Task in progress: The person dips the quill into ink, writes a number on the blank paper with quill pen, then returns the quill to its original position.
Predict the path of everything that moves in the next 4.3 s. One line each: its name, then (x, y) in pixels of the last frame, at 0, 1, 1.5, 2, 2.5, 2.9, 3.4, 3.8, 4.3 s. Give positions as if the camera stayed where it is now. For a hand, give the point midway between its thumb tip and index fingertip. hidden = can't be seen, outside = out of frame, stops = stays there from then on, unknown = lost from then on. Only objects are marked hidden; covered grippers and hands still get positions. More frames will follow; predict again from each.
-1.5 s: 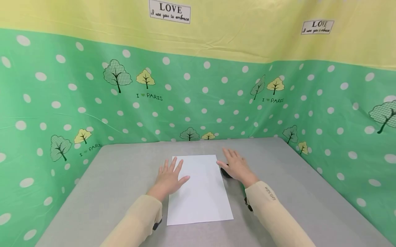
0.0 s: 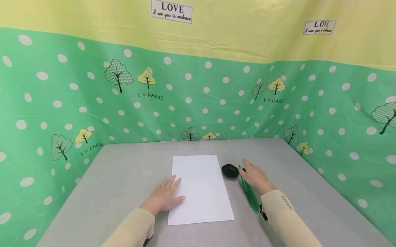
green feather quill pen: (247, 188) (247, 188) (248, 191) (247, 190) (246, 185) (244, 179) (242, 175) (242, 156) (250, 155)
right hand: (241, 166) (241, 180) (240, 184) (242, 185) (241, 176) (242, 164) (240, 164) stops

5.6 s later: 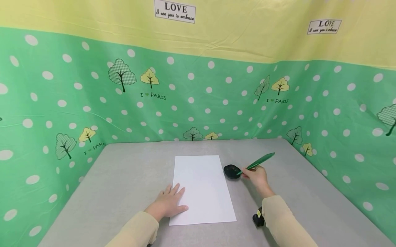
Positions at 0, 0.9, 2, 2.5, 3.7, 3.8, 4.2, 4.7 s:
green feather quill pen: (255, 164) (256, 164) (256, 152) (252, 147) (244, 141) (242, 141) (238, 140) (234, 140)
right hand: (243, 171) (243, 171) (244, 159) (240, 154) (230, 149) (228, 148) (225, 147) (220, 147)

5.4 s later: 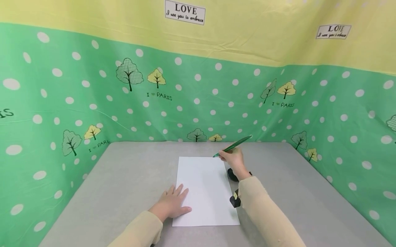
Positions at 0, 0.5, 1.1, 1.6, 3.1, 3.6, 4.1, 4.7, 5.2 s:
green feather quill pen: (233, 146) (230, 150) (226, 156) (223, 158) (223, 159) (224, 158) (222, 159) (220, 159) (219, 160)
right hand: (219, 153) (216, 157) (214, 163) (213, 165) (213, 166) (214, 165) (212, 166) stops

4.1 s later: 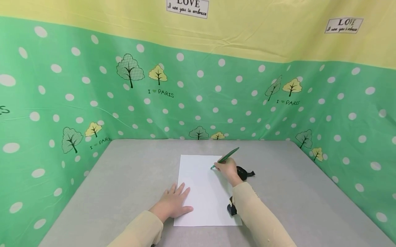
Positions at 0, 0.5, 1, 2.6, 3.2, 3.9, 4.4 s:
green feather quill pen: (225, 158) (223, 159) (222, 160) (221, 162) (221, 163) stops
right hand: (215, 165) (213, 166) (212, 167) (211, 170) (211, 172) stops

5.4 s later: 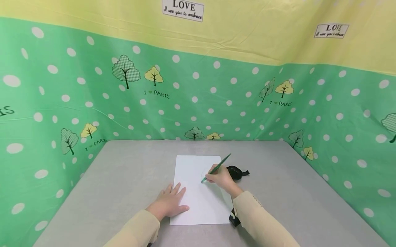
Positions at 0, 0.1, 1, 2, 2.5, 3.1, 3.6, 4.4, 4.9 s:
green feather quill pen: (216, 168) (216, 168) (216, 171) (218, 174) (219, 176) (220, 177) (221, 179) (224, 181) (225, 182)
right hand: (206, 177) (206, 178) (206, 181) (207, 185) (208, 186) (209, 188) (210, 189) (212, 192) (214, 194)

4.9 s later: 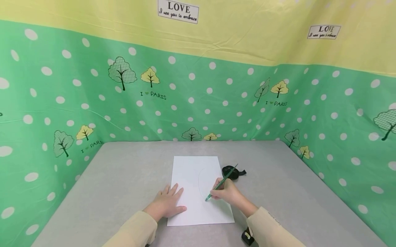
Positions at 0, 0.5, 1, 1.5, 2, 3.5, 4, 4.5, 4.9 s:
green feather quill pen: (222, 182) (224, 183) (226, 184) (228, 184) (230, 184) (236, 183) (238, 181) stops
right hand: (210, 193) (212, 194) (214, 196) (216, 196) (219, 196) (225, 194) (226, 193) stops

